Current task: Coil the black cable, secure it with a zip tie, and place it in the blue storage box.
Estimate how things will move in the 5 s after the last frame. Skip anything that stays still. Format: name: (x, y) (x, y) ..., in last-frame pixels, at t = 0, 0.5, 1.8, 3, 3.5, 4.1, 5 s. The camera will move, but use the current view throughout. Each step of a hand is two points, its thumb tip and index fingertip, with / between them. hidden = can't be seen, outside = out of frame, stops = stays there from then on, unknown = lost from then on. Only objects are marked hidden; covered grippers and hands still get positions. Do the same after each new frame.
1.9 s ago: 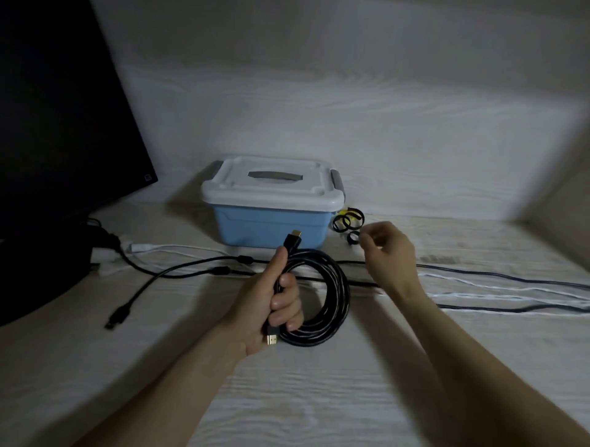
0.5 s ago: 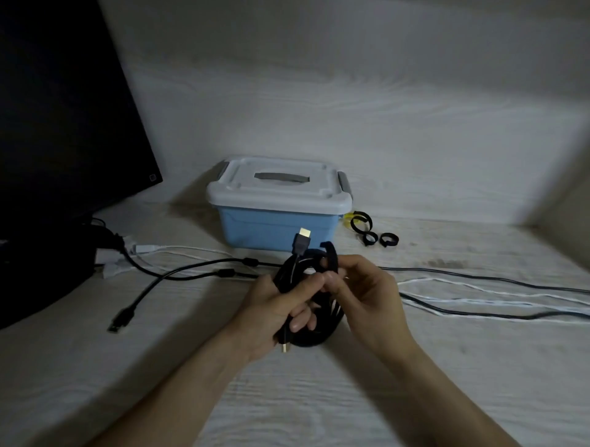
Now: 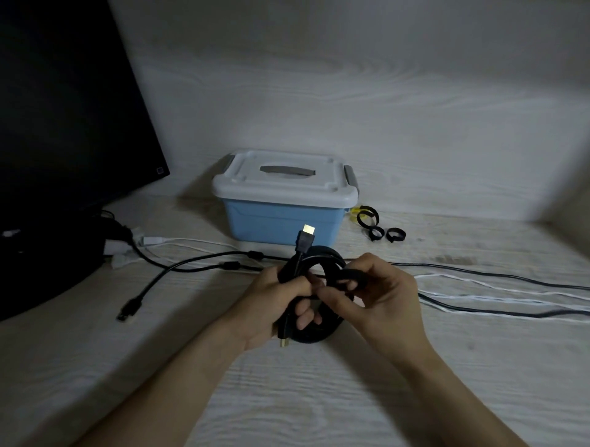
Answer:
coiled black HDMI cable: (312, 293) (316, 292) (322, 281) (319, 291) (338, 272) (329, 273) (336, 278)
black cable tie strap: (350, 276) (346, 292) (342, 268) (342, 291) (381, 274) (381, 273) (367, 281)
left hand: (317, 290)/(319, 300) (323, 276)/(316, 296) (326, 265)/(327, 271) (335, 280)/(349, 283) (353, 299)/(350, 262) (341, 289)/(338, 250) (328, 292)/(331, 259)
right hand: (322, 290)/(339, 284) (323, 294)/(331, 313) (318, 287)/(308, 293) (299, 318)/(310, 285) (331, 278)/(324, 281) (340, 270)/(338, 288) (342, 283)/(338, 281)

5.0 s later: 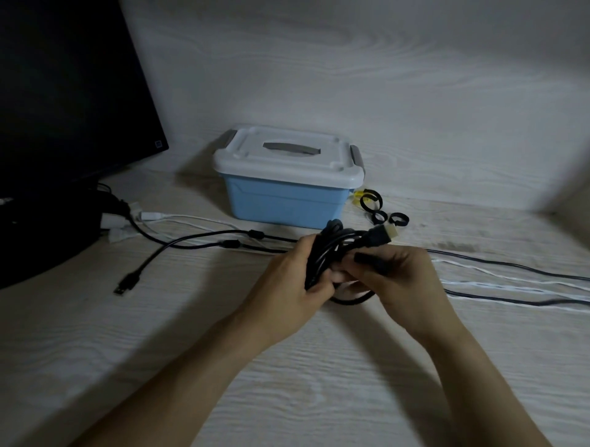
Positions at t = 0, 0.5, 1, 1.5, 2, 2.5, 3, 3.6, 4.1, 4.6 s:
coiled black HDMI cable: (339, 258) (336, 271) (344, 278) (349, 273) (331, 264) (305, 244) (313, 276) (326, 290) (324, 289) (333, 297)
black cable tie strap: (371, 262) (351, 262) (359, 216) (339, 232) (311, 243) (302, 242) (300, 244) (309, 239) (308, 250) (315, 263)
left hand: (330, 272)/(334, 239) (340, 278)/(355, 246) (351, 278)/(339, 269) (329, 271)/(330, 255) (292, 263)/(309, 232) (291, 233)/(290, 231) (311, 255)/(307, 258) (321, 257)/(316, 258) (319, 260)/(312, 258) (328, 270)/(324, 262)
right hand: (345, 264)/(341, 261) (340, 269)/(332, 262) (352, 213)/(354, 238) (327, 237)/(329, 251) (317, 247)/(313, 252) (319, 264)/(315, 252) (321, 258)/(313, 251) (319, 240)/(315, 239) (310, 235)/(303, 238) (314, 242)/(341, 268)

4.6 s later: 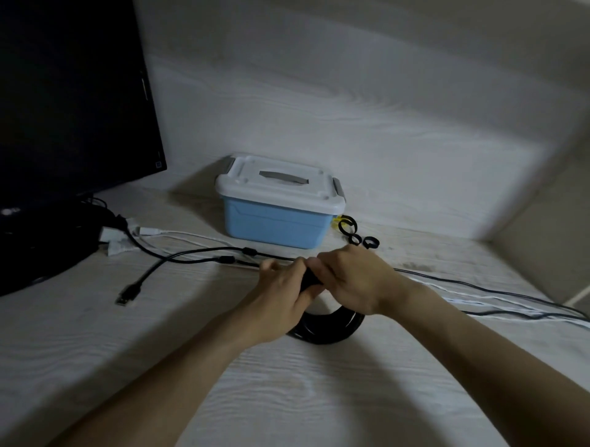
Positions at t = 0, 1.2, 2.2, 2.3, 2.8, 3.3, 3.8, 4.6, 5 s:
coiled black HDMI cable: (324, 304) (372, 206) (353, 192) (352, 191) (350, 196) (330, 160) (314, 176) (445, 166) (481, 229)
white box lid with gray handle: (282, 182) (282, 182) (281, 184) (281, 184) (277, 183) (273, 178) (268, 174) (381, 158) (430, 225)
blue storage box: (277, 220) (277, 220) (277, 220) (277, 220) (277, 220) (277, 220) (265, 215) (275, 198) (268, 196)
left hand: (320, 281)/(315, 275) (234, 149)/(219, 167) (204, 171)/(204, 186) (207, 171)/(211, 181) (211, 175)/(216, 165) (216, 148)/(215, 173) (218, 139)/(217, 155) (271, 159)/(270, 165) (310, 205)/(310, 202)
right hand: (311, 257)/(330, 279) (363, 182)/(357, 198) (335, 178)/(338, 200) (336, 178)/(339, 198) (342, 184)/(344, 202) (312, 173)/(316, 160) (291, 194)/(305, 179) (422, 184)/(438, 173) (466, 249)/(478, 233)

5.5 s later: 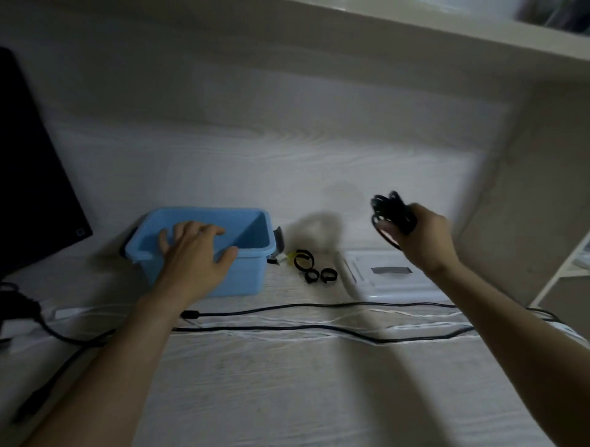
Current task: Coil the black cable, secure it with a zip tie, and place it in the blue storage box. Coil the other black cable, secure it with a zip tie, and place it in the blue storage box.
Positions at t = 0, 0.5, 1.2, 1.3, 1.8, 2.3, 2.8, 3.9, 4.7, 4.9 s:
coiled black HDMI cable: (395, 218) (187, 219) (191, 245) stops
black USB cable: (304, 305) (304, 305) (304, 305) (304, 305) (268, 304) (258, 292) (316, 269) (230, 313) (212, 333) (245, 329)
left hand: (237, 244)/(220, 228) (185, 258)/(159, 215) (181, 257)/(146, 221) (182, 246)/(156, 209) (217, 321)/(227, 299) (204, 299)/(203, 298) (220, 320)/(183, 334) (159, 276)/(174, 269) (211, 303)/(222, 299) (240, 322)/(244, 355)
right hand: (380, 222)/(397, 221) (197, 232)/(195, 230) (173, 217)/(174, 219) (186, 221)/(181, 224) (287, 317)/(284, 302) (288, 303)/(290, 301) (389, 267)/(390, 274) (258, 335)/(251, 329) (227, 359)/(225, 355) (240, 341)/(253, 332)

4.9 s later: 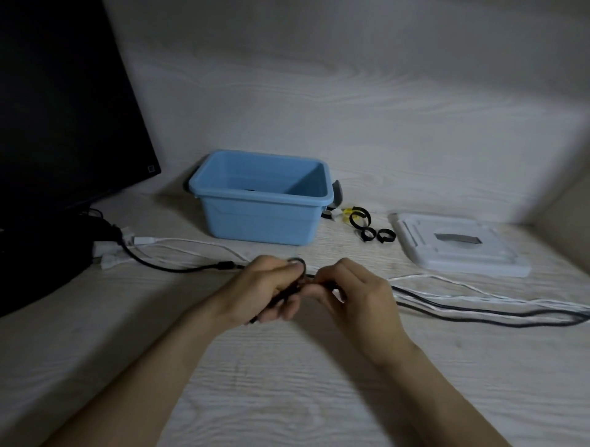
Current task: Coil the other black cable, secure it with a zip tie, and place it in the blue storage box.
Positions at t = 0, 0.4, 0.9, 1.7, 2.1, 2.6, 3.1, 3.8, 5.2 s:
black USB cable: (295, 279) (299, 284) (320, 289) (251, 250) (265, 263) (307, 293) (308, 300) (265, 248) (227, 233)
left hand: (305, 266)/(307, 298) (294, 250)/(283, 280) (305, 254)/(303, 277) (185, 218)/(221, 234) (271, 237)/(277, 238) (318, 280)/(305, 309) (305, 262)/(290, 287) (234, 227)/(225, 250) (188, 208)/(204, 218)
right hand: (306, 284)/(317, 278) (331, 272)/(326, 288) (338, 256)/(330, 275) (320, 304)/(312, 298) (302, 323)/(272, 306) (312, 287)/(325, 282) (324, 266)/(317, 294) (358, 257)/(364, 258) (298, 309)/(293, 313)

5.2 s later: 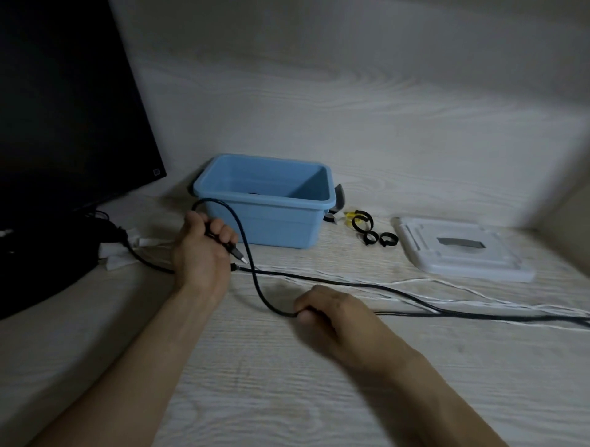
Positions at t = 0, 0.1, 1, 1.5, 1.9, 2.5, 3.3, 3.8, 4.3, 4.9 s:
black USB cable: (230, 235) (232, 236) (267, 253) (302, 310) (317, 310) (296, 280) (246, 248) (265, 249) (278, 254) (288, 297)
left hand: (192, 210)/(208, 220) (198, 209)/(212, 223) (291, 264)/(295, 273) (311, 272)/(290, 294) (321, 272)/(325, 299) (282, 243)/(260, 261) (212, 219)/(218, 226) (267, 225)/(271, 234) (297, 252)/(300, 270) (300, 280)/(280, 303)
right hand: (299, 312)/(295, 316) (296, 313)/(291, 316) (314, 289)/(309, 289) (319, 279)/(306, 300) (335, 266)/(329, 297) (347, 264)/(351, 279) (314, 293)/(321, 303) (291, 316)/(293, 323) (299, 300)/(297, 299) (317, 294)/(330, 272)

